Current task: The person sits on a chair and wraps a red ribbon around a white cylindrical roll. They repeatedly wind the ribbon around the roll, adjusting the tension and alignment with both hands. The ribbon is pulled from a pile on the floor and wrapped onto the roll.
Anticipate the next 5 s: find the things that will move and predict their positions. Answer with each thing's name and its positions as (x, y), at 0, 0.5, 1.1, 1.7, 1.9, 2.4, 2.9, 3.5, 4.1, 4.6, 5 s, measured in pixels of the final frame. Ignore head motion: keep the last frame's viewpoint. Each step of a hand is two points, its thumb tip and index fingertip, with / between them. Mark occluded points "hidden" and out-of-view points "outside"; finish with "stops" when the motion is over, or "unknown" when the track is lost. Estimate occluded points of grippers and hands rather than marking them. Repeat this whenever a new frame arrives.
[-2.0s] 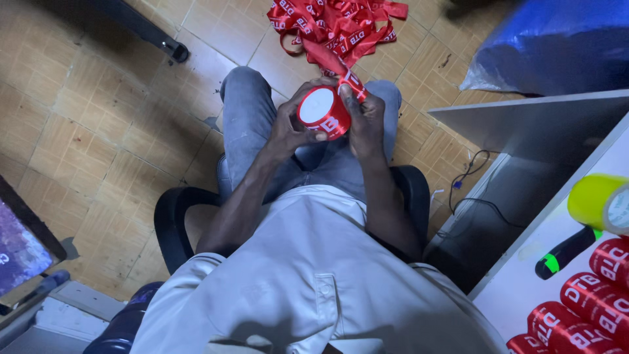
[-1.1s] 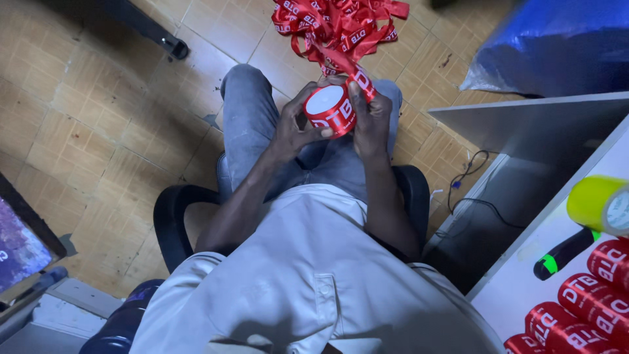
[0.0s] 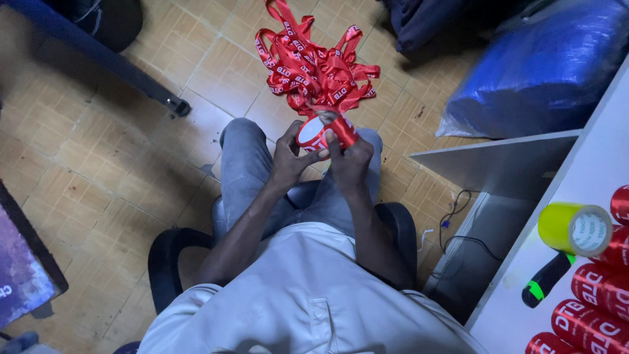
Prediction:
left hand: (329, 152)/(318, 130) (331, 152)/(318, 130) (336, 156)/(314, 127) (318, 138)/(312, 117) (323, 139)/(313, 118) (333, 156)/(329, 118) (341, 154)/(331, 116) (336, 144)/(319, 108) (337, 148)/(316, 111) (335, 148)/(313, 107) (332, 144)/(311, 114)
right hand: (328, 125)/(331, 139) (335, 128)/(333, 147) (344, 144)/(333, 153) (331, 125)/(328, 136) (330, 109)/(323, 118) (352, 121)/(340, 125) (351, 120)/(332, 113) (339, 117)/(333, 121) (339, 120)/(332, 108) (343, 134)/(337, 130) (338, 125)/(331, 137)

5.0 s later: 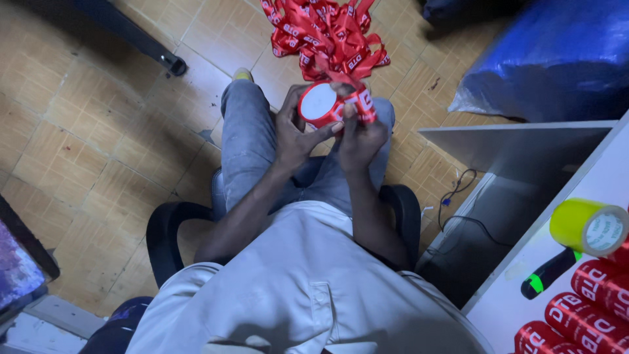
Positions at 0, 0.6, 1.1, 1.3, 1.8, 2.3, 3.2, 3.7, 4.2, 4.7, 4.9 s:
white roll wound with red ribbon: (321, 104) (324, 107) (326, 117) (323, 107) (323, 108) (327, 109) (327, 113) (333, 108) (324, 108) (324, 115) (327, 107)
long red printed ribbon: (325, 38) (326, 40) (326, 41) (326, 39) (327, 42) (329, 41) (332, 47) stops
left hand: (341, 125)/(320, 89) (343, 125)/(324, 81) (335, 142)/(311, 73) (342, 133)/(322, 91) (343, 132)/(326, 94) (339, 136)/(326, 96) (337, 137)/(325, 96) (328, 119)/(323, 102) (338, 126)/(316, 99) (330, 136)/(322, 100) (330, 127)/(324, 95)
right hand: (350, 104)/(340, 117) (354, 100)/(349, 100) (351, 93)/(336, 95) (353, 111)/(349, 117) (350, 95)/(340, 112) (358, 105)/(352, 113) (360, 107)/(350, 117) (358, 92)/(347, 100) (351, 96)/(344, 100) (350, 96)/(339, 111) (348, 97)/(342, 106)

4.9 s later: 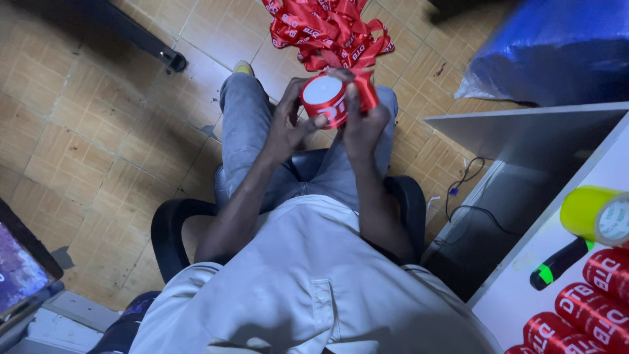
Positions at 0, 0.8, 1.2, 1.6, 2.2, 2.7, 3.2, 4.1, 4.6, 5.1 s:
white roll wound with red ribbon: (325, 98) (329, 102) (329, 108) (331, 109) (333, 96) (328, 100) (326, 97) (325, 100) (329, 111) (327, 106)
left hand: (329, 119)/(323, 86) (327, 117)/(323, 81) (333, 133)/(328, 90) (328, 132)/(328, 86) (333, 121)/(320, 81) (338, 130)/(325, 87) (342, 122)/(321, 86) (336, 123)/(323, 84) (334, 135)/(330, 93) (335, 131)/(328, 83)
right hand: (347, 87)/(341, 97) (359, 84)/(350, 97) (351, 76)/(337, 95) (359, 84)/(345, 93) (360, 86)/(354, 94) (347, 88)/(346, 90) (354, 92)/(348, 105) (352, 97)/(346, 94) (358, 94)/(350, 103) (351, 82)/(343, 81)

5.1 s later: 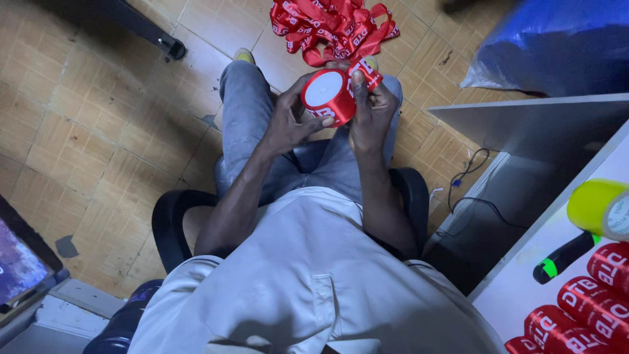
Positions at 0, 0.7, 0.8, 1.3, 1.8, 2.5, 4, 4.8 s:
left hand: (335, 122)/(328, 72) (340, 124)/(325, 69) (334, 125)/(322, 69) (339, 119)/(325, 69) (340, 114)/(325, 66) (344, 114)/(323, 54) (343, 117)/(323, 68) (342, 111)/(312, 53)
right hand: (352, 71)/(343, 69) (356, 77)/(341, 82) (353, 83)/(340, 83) (341, 87)/(332, 77) (352, 85)/(339, 67) (363, 91)/(354, 71) (361, 82)/(351, 70) (352, 95)/(349, 110)

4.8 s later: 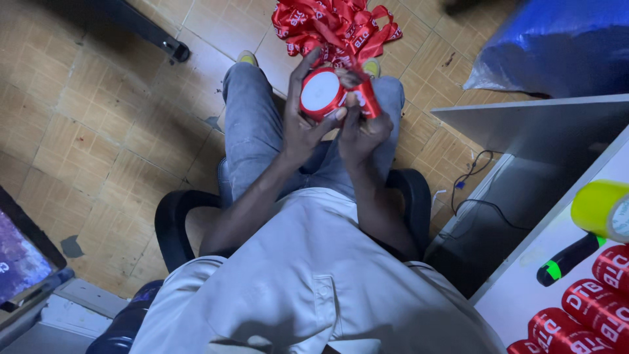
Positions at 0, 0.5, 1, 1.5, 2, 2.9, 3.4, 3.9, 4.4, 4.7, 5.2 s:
left hand: (343, 112)/(313, 55) (346, 120)/(312, 53) (348, 121)/(326, 68) (348, 120)/(327, 73) (342, 117)/(331, 84) (343, 118)/(331, 79) (346, 116)/(328, 79) (350, 116)/(335, 80) (342, 127)/(334, 87) (344, 126)/(334, 83) (340, 114)/(330, 79)
right hand: (354, 96)/(351, 111) (360, 91)/(353, 109) (359, 83)/(343, 75) (359, 100)/(345, 86) (356, 87)/(341, 81) (349, 90)/(337, 82) (365, 87)/(357, 91) (362, 92)/(357, 113) (359, 94)/(354, 118) (367, 95)/(360, 100) (345, 84)/(344, 95)

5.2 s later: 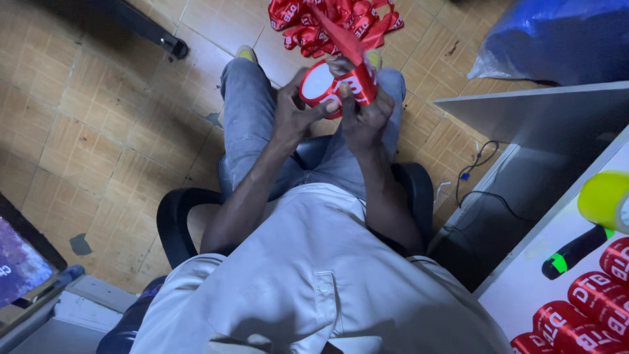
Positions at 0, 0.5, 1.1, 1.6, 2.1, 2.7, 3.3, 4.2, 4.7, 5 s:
white roll wound with red ribbon: (321, 86) (322, 96) (329, 92) (327, 86) (331, 84) (332, 87) (328, 107) (337, 102) (334, 99) (326, 88)
left hand: (338, 108)/(327, 72) (352, 111)/(332, 70) (339, 114)/(320, 64) (335, 117)/(323, 65) (347, 109)/(327, 69) (348, 107)/(329, 63) (336, 133)/(333, 86) (351, 134)/(342, 79) (347, 129)/(340, 74) (348, 111)/(325, 71)
right hand: (342, 77)/(341, 88) (361, 89)/(349, 106) (366, 79)/(357, 104) (358, 81)/(345, 70) (356, 80)/(353, 85) (363, 82)/(352, 70) (354, 73)/(347, 98) (369, 84)/(348, 72) (368, 79)/(349, 76) (354, 91)/(351, 89)

